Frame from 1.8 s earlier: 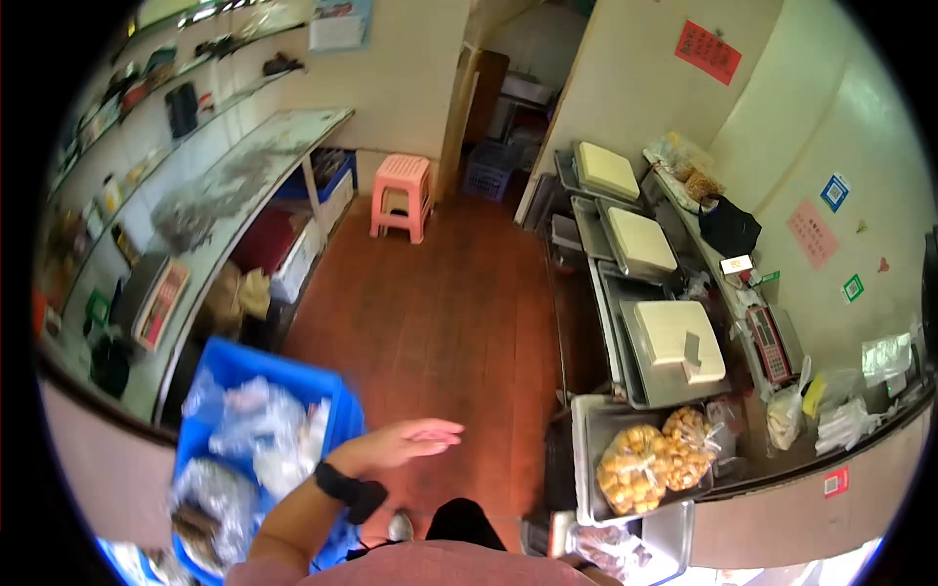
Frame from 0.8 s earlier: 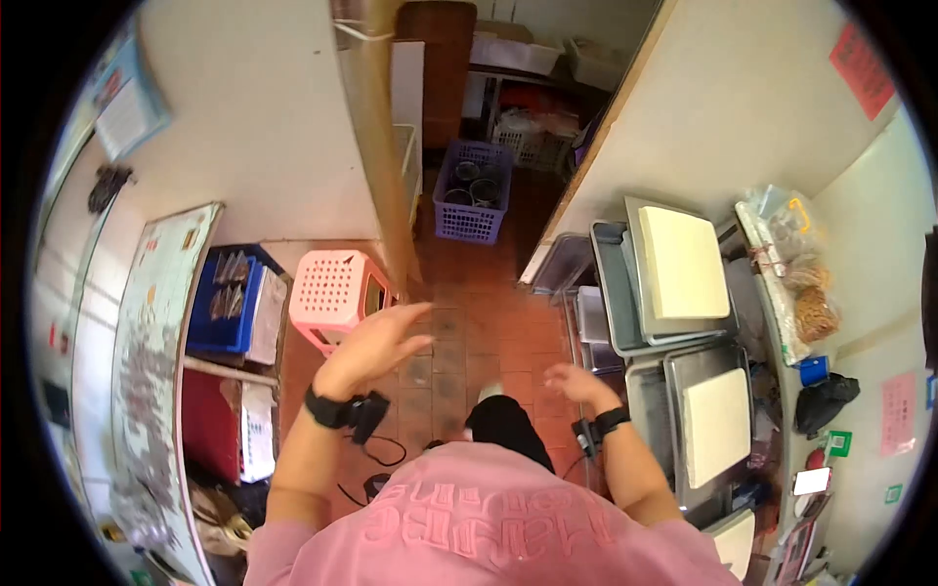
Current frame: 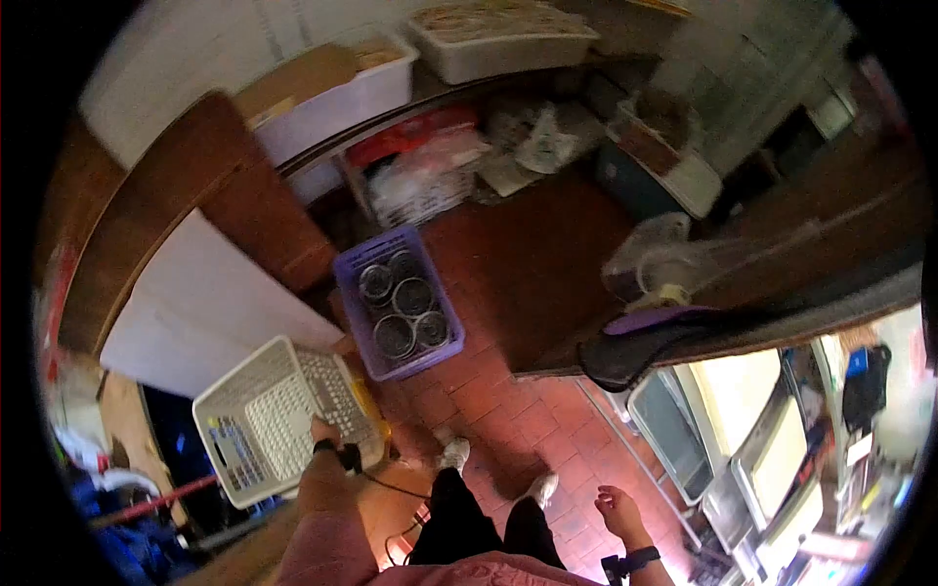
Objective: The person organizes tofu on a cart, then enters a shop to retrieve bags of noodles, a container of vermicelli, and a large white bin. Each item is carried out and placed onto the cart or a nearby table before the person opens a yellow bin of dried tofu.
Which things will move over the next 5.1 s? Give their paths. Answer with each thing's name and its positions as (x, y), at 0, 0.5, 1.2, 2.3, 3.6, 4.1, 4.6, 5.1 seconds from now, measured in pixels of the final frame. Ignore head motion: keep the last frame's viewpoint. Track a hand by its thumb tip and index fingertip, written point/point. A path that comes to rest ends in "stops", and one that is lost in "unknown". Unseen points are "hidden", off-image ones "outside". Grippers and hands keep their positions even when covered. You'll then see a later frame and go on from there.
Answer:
white slotted plastic crate: (281, 420) (361, 418) outside hidden outside outside (840, 545) (854, 490)
left hand: (331, 417)/(312, 409) (332, 423)/(339, 406) outside unknown
right hand: (592, 499)/(595, 485) (548, 531)/(551, 515) outside unknown

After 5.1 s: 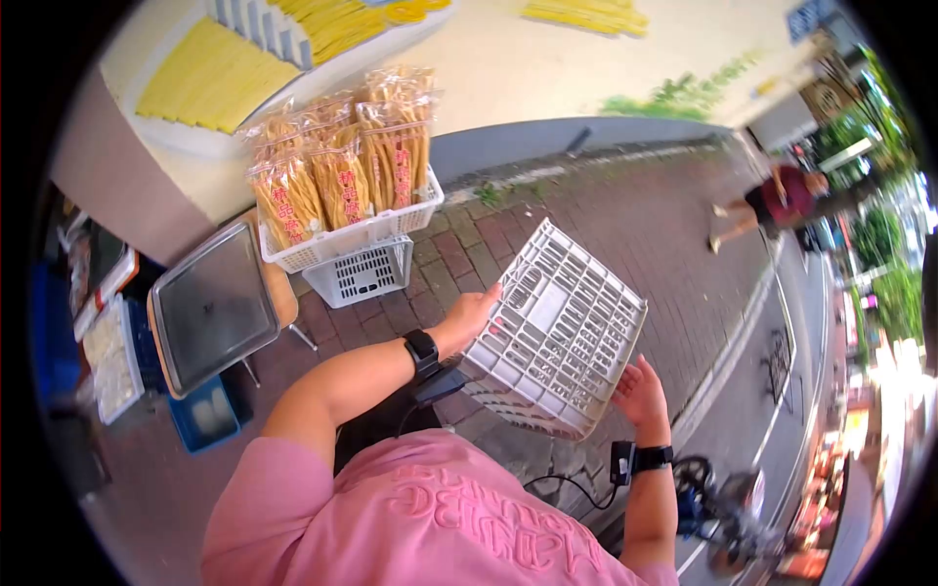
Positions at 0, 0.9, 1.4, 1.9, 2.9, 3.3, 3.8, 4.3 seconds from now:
white slotted plastic crate: (550, 331) (490, 175) (494, 187) (494, 187) (494, 187) hidden hidden hidden
white basket of bagged dried tofu sticks: (344, 176) (344, 176) (344, 176) (340, 182) (323, 179) stops
left hand: (498, 280)/(505, 305) (475, 197)/(457, 211) (308, 290)/(314, 291) (311, 277)/(316, 266) (379, 387)/(377, 382) (255, 568)/(254, 562) outside unknown
right hand: (641, 352)/(618, 357) (523, 179)/(526, 180) (438, 174)/(425, 174) (443, 169)/(440, 175) (475, 197)/(461, 204) (289, 379)/(283, 375) (139, 504)/(137, 497) (92, 472)/(92, 464)

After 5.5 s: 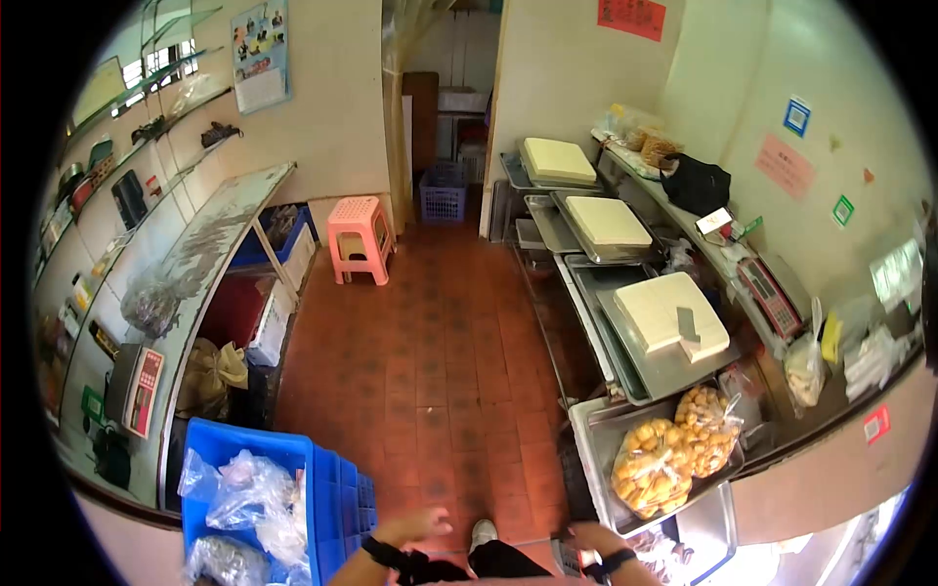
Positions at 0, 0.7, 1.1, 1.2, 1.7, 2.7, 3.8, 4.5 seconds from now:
left hand: (444, 522)/(442, 510) (408, 189)/(408, 186) (390, 156)/(387, 159) (387, 147)/(384, 149) (446, 105)/(446, 106) (482, 100)/(482, 102) (590, 131)/(588, 138) (596, 145)/(595, 152)
right hand: (565, 532)/(572, 528) (511, 247)/(517, 249) (475, 152)/(477, 151) (467, 143)/(469, 143) (458, 121)/(460, 123) (537, 126)/(540, 129) (605, 150)/(610, 158) (606, 150)/(604, 153)

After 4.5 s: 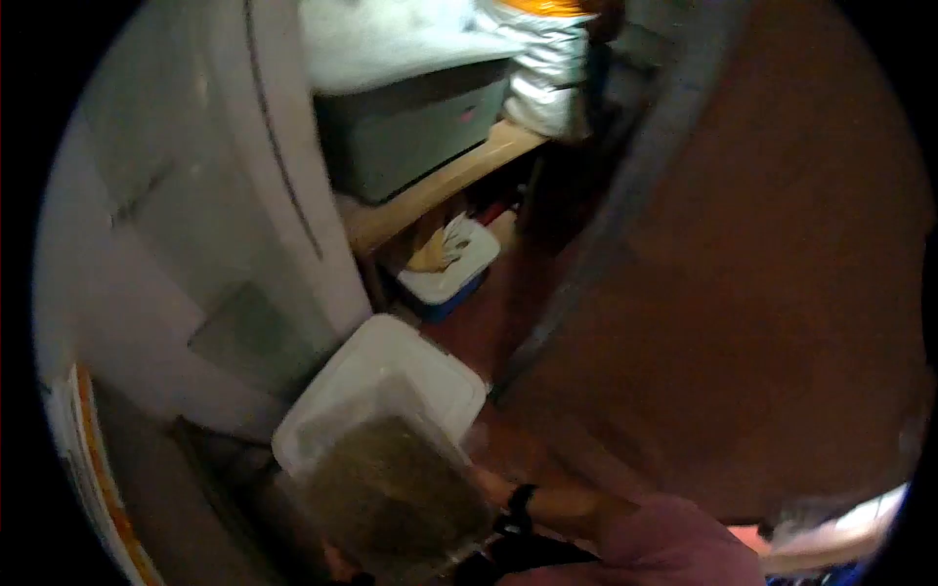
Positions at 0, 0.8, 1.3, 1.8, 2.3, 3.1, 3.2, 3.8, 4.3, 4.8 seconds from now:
white basket of vermicelli: (388, 483) (651, 560) outside (807, 530) (814, 483) (837, 357) (835, 341) (819, 245) (801, 208) (771, 177)
left hand: (328, 526)/(333, 518) (649, 557)/(641, 559) (745, 578)/outside (798, 515)/(795, 519) (808, 476)/(803, 477) (831, 338)/(829, 340) (829, 323)/(828, 325) (809, 235)/(810, 235) (791, 202)/(790, 204) (761, 176)/(759, 177)
right hand: (460, 468)/(452, 471) outside outside (821, 559)/(814, 559) (827, 500)/(821, 498) (843, 390)/(838, 389) (842, 373)/(837, 372) (829, 274)/(826, 273) (812, 227)/(810, 227) (779, 191)/(776, 191)

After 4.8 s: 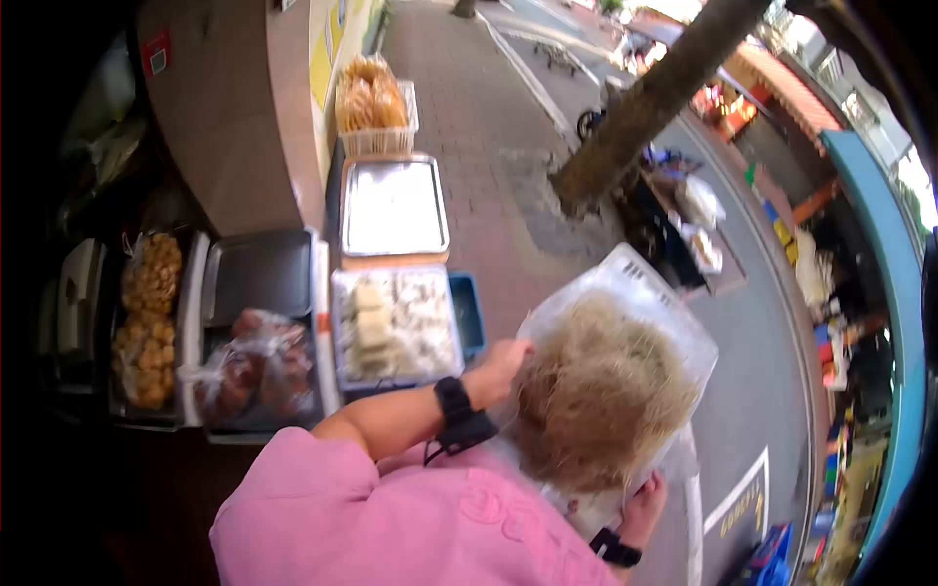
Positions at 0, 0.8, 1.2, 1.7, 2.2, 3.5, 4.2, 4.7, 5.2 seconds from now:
white basket of vermicelli: (604, 388) (620, 135) (578, 78) (477, 29) (401, 43) (426, 57) hidden hidden hidden
left hand: (532, 344)/(534, 347) (572, 148)/(571, 154) (548, 99)/(548, 103) (455, 55)/(455, 57) (406, 65)/(403, 70) (605, 186)/(604, 191) (670, 337)/(671, 340) (629, 498)/(623, 500) outside
right hand: (654, 467)/(642, 455) (647, 195)/(637, 195) (611, 125)/(603, 125) (504, 57)/(498, 60) (402, 52)/(400, 57) (467, 157)/(463, 157) (569, 329)/(560, 331) (472, 471)/(463, 470) (301, 506)/(300, 500)

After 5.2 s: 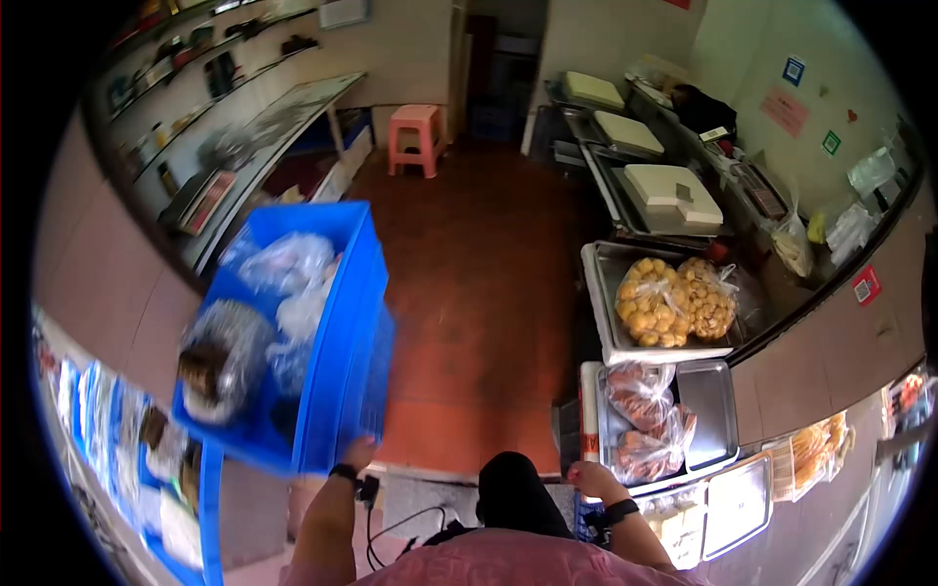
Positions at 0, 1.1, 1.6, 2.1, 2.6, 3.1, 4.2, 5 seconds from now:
purple basket with round tins: hidden (494, 117) (494, 117) (494, 117) (495, 115) (507, 121) (543, 127) (543, 127)
left hand: (376, 446)/(374, 443) (462, 88)/(463, 93) (447, 64)/(446, 68) (491, 59)/(491, 62) (478, 108)/(477, 110) (488, 105)/(485, 109) (472, 102)/(470, 106) (475, 107)/(472, 111)
right hand: (571, 475)/(573, 473) (573, 221)/(577, 227) (510, 77)/(511, 78) (505, 74)/(504, 76) (513, 104)/(512, 104) (524, 115)/(524, 115) (463, 100)/(461, 105) (486, 112)/(487, 118)

